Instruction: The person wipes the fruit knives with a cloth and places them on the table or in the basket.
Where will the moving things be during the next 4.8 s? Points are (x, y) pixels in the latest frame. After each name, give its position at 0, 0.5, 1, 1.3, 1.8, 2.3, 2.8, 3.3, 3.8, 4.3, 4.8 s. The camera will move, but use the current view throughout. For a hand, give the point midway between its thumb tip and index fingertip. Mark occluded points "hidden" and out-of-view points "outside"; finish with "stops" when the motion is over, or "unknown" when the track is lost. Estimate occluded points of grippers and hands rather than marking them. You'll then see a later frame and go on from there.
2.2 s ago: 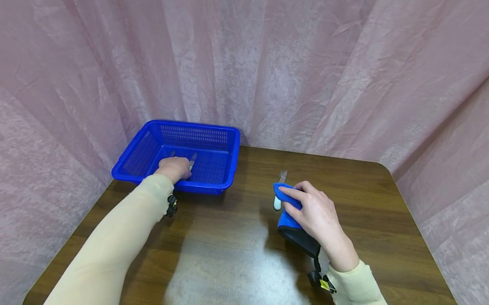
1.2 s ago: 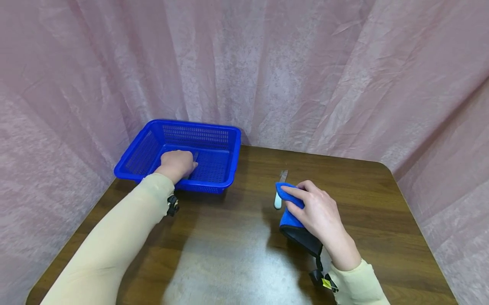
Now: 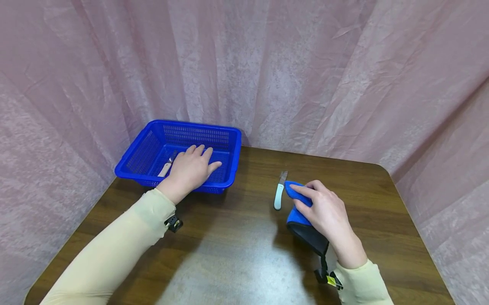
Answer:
light blue-handled fruit knife: (280, 191) (280, 191) (280, 191) (280, 191) (280, 191) (280, 191) (280, 191) (280, 191) (280, 191) (280, 191) (293, 183)
blue cloth with black trim: (303, 216) (311, 214) (315, 215) (317, 216) (320, 216) (322, 217) (325, 219) (326, 220) stops
left hand: (214, 157) (223, 158) (235, 162) (243, 165) (254, 170) (265, 176) (272, 183) (279, 188) (281, 193) (283, 202) (282, 206)
right hand: (291, 193) (300, 191) (305, 192) (307, 192) (310, 193) (312, 195) (315, 196) (317, 196) stops

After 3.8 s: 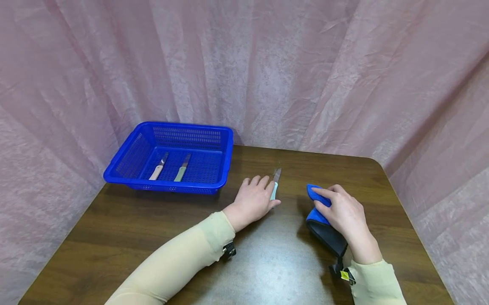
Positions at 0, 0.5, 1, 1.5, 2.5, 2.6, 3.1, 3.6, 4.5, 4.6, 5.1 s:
light blue-handled fruit knife: (275, 188) (275, 188) (274, 186) (271, 188) (266, 190) (266, 190) (267, 192) (265, 194) (259, 196) (258, 196) (250, 194)
blue cloth with black trim: (322, 218) (322, 218) (322, 219) (320, 219) (319, 220) (319, 220) (318, 221) (318, 221) (311, 219) (309, 219) (304, 218)
left hand: (274, 192) (276, 200) (276, 204) (269, 207) (261, 196) (261, 196) (259, 197) (255, 197) (248, 198) (247, 198) (239, 198)
right hand: (312, 194) (312, 196) (312, 196) (310, 196) (309, 197) (309, 197) (308, 199) (307, 199) (300, 196) (299, 195) (293, 194)

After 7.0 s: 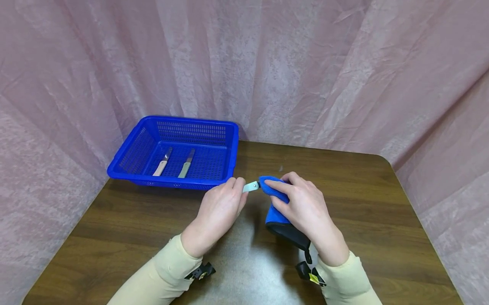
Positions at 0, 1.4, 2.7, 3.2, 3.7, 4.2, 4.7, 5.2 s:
blue cloth with black trim: (283, 213) (285, 212) (294, 208) (297, 206) (286, 210) (281, 211) (285, 209) (292, 206)
right hand: (267, 188) (270, 188) (283, 183) (286, 181) (271, 186) (265, 188) (270, 185) (279, 182)

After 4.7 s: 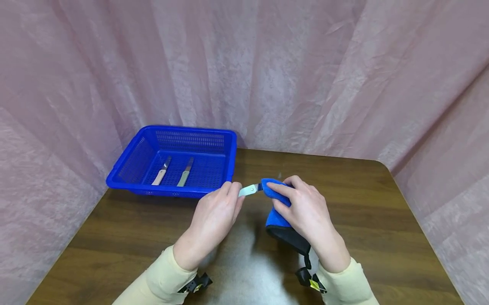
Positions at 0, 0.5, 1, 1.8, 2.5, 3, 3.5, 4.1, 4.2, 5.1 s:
blue cloth with black trim: (283, 215) (290, 212) (293, 212) (296, 210) (295, 210) (294, 210) (289, 212) (283, 216) stops
right hand: (268, 191) (277, 188) (283, 187) (286, 184) (285, 184) (283, 184) (275, 187) (266, 193) stops

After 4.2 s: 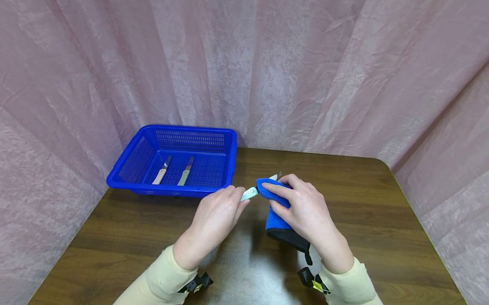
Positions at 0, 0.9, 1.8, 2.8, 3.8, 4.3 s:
blue cloth with black trim: (282, 215) (284, 215) (293, 209) (298, 207) (285, 217) (286, 217)
right hand: (265, 192) (267, 191) (280, 184) (287, 182) (266, 194) (268, 193)

